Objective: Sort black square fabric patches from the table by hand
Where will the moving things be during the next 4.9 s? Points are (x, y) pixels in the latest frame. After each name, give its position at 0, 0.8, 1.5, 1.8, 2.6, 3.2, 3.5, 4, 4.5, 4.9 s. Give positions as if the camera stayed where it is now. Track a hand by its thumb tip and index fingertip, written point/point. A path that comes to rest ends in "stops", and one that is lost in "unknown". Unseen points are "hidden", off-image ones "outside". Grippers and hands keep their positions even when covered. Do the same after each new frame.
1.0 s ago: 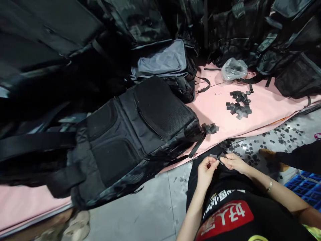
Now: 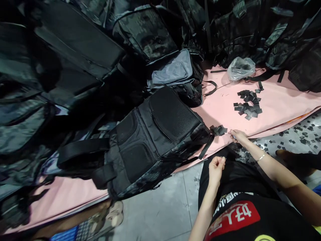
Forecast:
handful of black fabric patches: hidden (241, 161) (241, 158) (256, 156) (244, 158) (243, 154) (249, 154) (252, 153) (255, 152) (252, 153)
black square fabric patch: hidden (223, 156) (237, 160) (226, 135) hidden hidden hidden hidden hidden hidden
black square fabric patch: hidden hidden hidden hidden (241, 154) (239, 154) (226, 132) hidden hidden hidden
left hand: (225, 158)/(223, 164) (223, 155)/(224, 161) (237, 159)/(237, 160) (225, 135)/(224, 140) (239, 153)/(242, 156) (240, 156)/(239, 155) (227, 134)/(227, 140) (247, 157)/(245, 154) (243, 158)/(242, 160) (245, 158)/(247, 158)
right hand: (228, 132)/(229, 136) (239, 155)/(235, 159) (238, 158)/(246, 167) (251, 145)/(252, 154) (243, 157)/(247, 167) (241, 156)/(246, 164) (247, 150)/(244, 152) (243, 149)/(248, 163) (252, 151)/(250, 155) (249, 154)/(256, 164)

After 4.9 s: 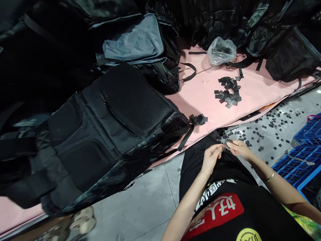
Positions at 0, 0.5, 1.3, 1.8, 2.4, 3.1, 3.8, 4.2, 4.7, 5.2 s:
handful of black fabric patches: (230, 142) (235, 140) (232, 144) (230, 141) (232, 139) (223, 143) hidden hidden hidden hidden
black square fabric patch: hidden hidden (218, 142) (223, 143) (201, 122) hidden hidden hidden hidden hidden
left hand: (223, 148)/(225, 147) (204, 122)/(204, 128) (217, 140)/(215, 145) (221, 144)/(224, 143) (202, 123)/(203, 127) (220, 141)/(219, 146) (223, 142)/(220, 148) (223, 145)/(219, 147) (216, 144)/(214, 144) (217, 143)/(216, 146)
right hand: (227, 143)/(234, 152) (230, 140)/(229, 142) (231, 139)/(228, 146) (227, 140)/(232, 146) (228, 139)/(229, 141) (220, 146)/(221, 150) (234, 145)/(236, 150) (223, 145)/(221, 144) (224, 139)/(229, 147) (221, 147)/(226, 151)

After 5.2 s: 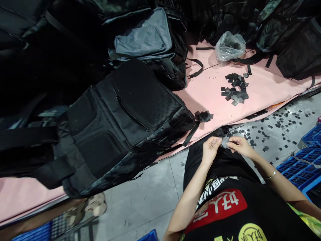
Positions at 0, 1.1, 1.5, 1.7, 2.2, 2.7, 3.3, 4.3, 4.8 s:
black square fabric patch: (225, 142) (223, 139) (225, 132) (223, 136) (217, 125) (218, 121) (212, 122) hidden hidden
left hand: (223, 139)/(221, 143) (222, 140)/(223, 142) (217, 138)/(218, 142) (221, 139)/(222, 141) (205, 144)/(207, 144) (204, 148)/(205, 149) (206, 151)/(208, 152) (206, 151)/(206, 152) (204, 152)/(205, 152)
right hand: (227, 144)/(231, 149) (225, 139)/(229, 146) (226, 133)/(225, 140) (224, 136)/(225, 143) (215, 125)/(217, 131) (219, 119)/(216, 122) (210, 120)/(214, 128) (234, 111)/(232, 109) unknown

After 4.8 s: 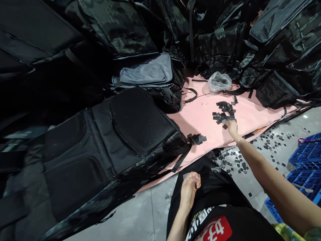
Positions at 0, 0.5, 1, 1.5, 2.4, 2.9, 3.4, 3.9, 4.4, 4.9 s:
left hand: (197, 179)/(198, 179) (198, 179)/(198, 180) (201, 179)/(201, 179) (216, 173)/(217, 173) (216, 175)/(217, 169) (212, 174)/(213, 171) (213, 172)/(213, 174) (211, 172)/(210, 174) (214, 171)/(214, 172) (215, 172)/(215, 172)

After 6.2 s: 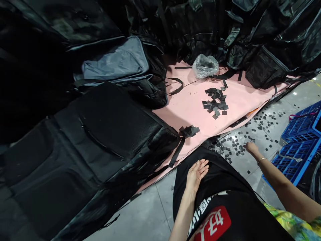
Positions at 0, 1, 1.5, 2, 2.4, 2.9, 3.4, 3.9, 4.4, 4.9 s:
small stack of black fabric patches: hidden hidden (207, 157) (203, 166) (214, 165) (218, 156) (215, 164) (214, 156) hidden hidden
black square fabric patch: hidden hidden hidden hidden hidden hidden hidden (209, 161) (199, 132) hidden
left hand: (201, 161)/(204, 160) (195, 163)/(198, 162) unknown

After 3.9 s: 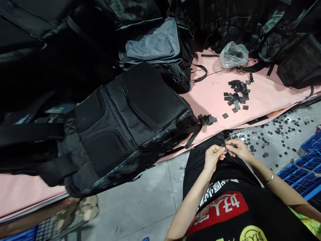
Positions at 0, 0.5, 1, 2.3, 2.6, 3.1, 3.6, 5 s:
small stack of black fabric patches: (229, 146) hidden hidden (229, 145) (235, 142) (231, 142) (238, 142) (233, 141)
black square fabric patch: (224, 149) (217, 122) hidden hidden hidden hidden hidden hidden
black square fabric patch: hidden hidden hidden (226, 146) (218, 128) hidden hidden hidden
left hand: (224, 147)/(221, 151) (217, 146)/(217, 150) (223, 149)/(225, 147) (224, 148)/(224, 150) (217, 128)/(215, 133) (234, 148)/(232, 148) (223, 143)/(220, 146) (234, 141)/(233, 140)
right hand: (227, 145)/(225, 145) (220, 121)/(222, 125) (232, 138)/(232, 142) (226, 144)/(233, 152) (235, 138)/(232, 143) (229, 140)/(233, 148) (237, 142)/(233, 142) (232, 143)/(234, 147)

